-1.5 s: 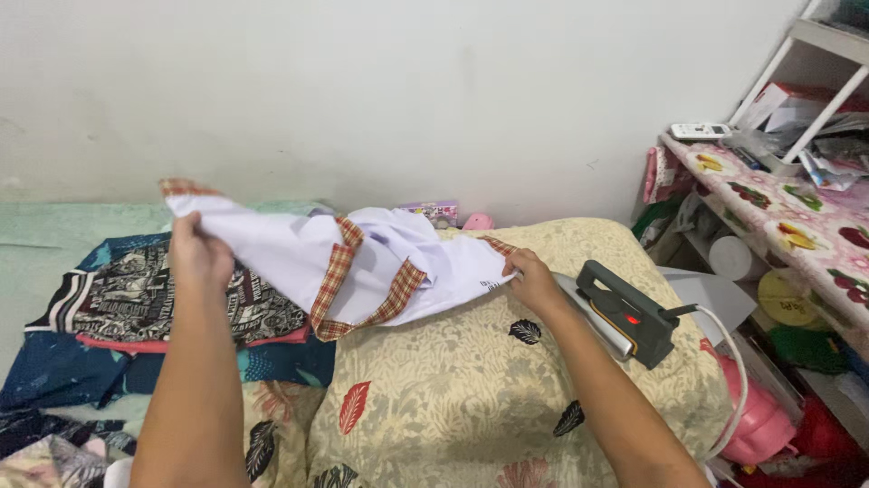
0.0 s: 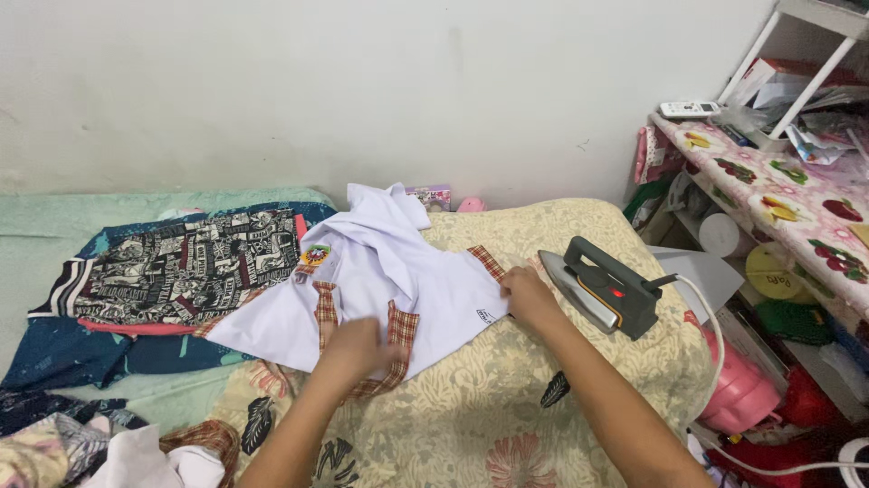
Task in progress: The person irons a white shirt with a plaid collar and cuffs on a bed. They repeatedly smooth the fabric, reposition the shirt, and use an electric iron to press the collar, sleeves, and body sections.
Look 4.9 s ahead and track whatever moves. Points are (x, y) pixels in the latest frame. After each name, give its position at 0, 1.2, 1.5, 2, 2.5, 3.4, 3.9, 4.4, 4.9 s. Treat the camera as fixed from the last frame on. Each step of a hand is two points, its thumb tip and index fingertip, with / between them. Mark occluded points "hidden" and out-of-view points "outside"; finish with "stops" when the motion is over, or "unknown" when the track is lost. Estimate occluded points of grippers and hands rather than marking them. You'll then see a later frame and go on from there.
dark gray electric iron: (602, 289) (602, 289) (602, 289) (602, 289) (602, 289) (602, 289) (592, 294) (536, 291) (498, 277)
left hand: (403, 354)/(375, 348) (454, 263)/(442, 253) (453, 254)/(446, 260) (467, 251)/(461, 249) (473, 279)/(477, 262) (454, 358)/(455, 289) (438, 286)/(434, 284) (430, 255)/(433, 250) (423, 259)/(429, 244)
right hand: (513, 299)/(506, 298) (481, 250)/(485, 250) (483, 252)/(490, 245) (492, 263)/(508, 265) (490, 276)/(482, 255) (501, 286)/(511, 260) (559, 252)/(584, 256) (498, 261)/(519, 261) (461, 255)/(479, 248)

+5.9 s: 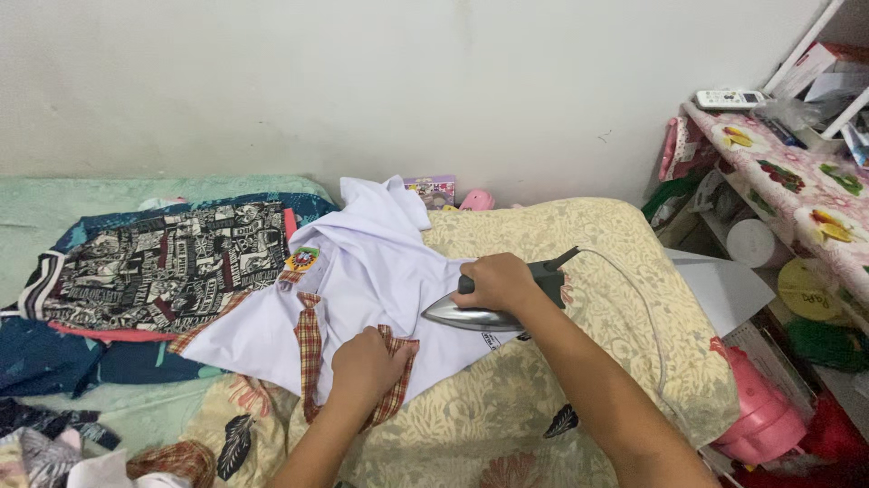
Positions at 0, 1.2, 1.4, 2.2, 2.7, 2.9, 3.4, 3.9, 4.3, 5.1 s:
dark gray electric iron: (492, 301) (461, 334) (463, 313) (456, 318) (458, 326) (459, 303) (516, 300) (571, 299) (600, 301) (600, 301)
left hand: (412, 349)/(375, 350) (386, 384)/(367, 355) (384, 382)/(366, 356) (375, 388)/(363, 365) (376, 389)/(365, 361) (379, 386)/(366, 361) (382, 384)/(370, 358) (385, 383)/(373, 357) (405, 406)/(375, 362) (310, 348)/(314, 335)
right hand: (456, 299)/(475, 283) (431, 349)/(449, 321) (429, 325)/(445, 299) (422, 334)/(443, 308) (420, 344)/(437, 315) (420, 312)/(440, 287) (472, 274)/(498, 269) (529, 270)/(555, 269) (514, 311)/(521, 289) (487, 293)/(492, 287)

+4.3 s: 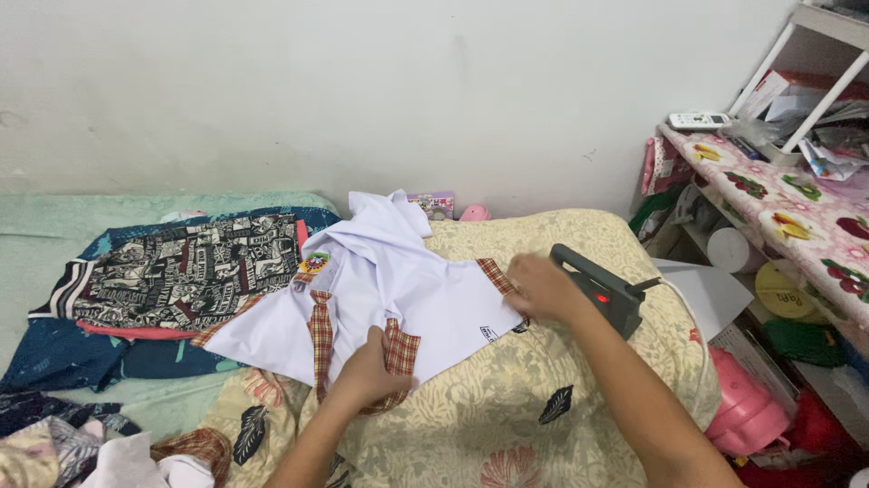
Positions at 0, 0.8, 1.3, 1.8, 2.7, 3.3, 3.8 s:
white shirt with plaid trim: (364, 296) (364, 282) (293, 289) (88, 407) (371, 279) (389, 291) (363, 299)
left hand: (410, 389)/(383, 349) (328, 330)/(330, 319) (158, 314)/(161, 304) outside (375, 181)/(369, 172) (432, 226)/(419, 191) (446, 268)/(447, 251)
right hand: (509, 302)/(515, 282) (485, 285)/(489, 281) (375, 284)/(376, 272) (235, 322)/(235, 314) (489, 281)/(489, 272) (494, 296)/(491, 291) (493, 297)/(492, 292)

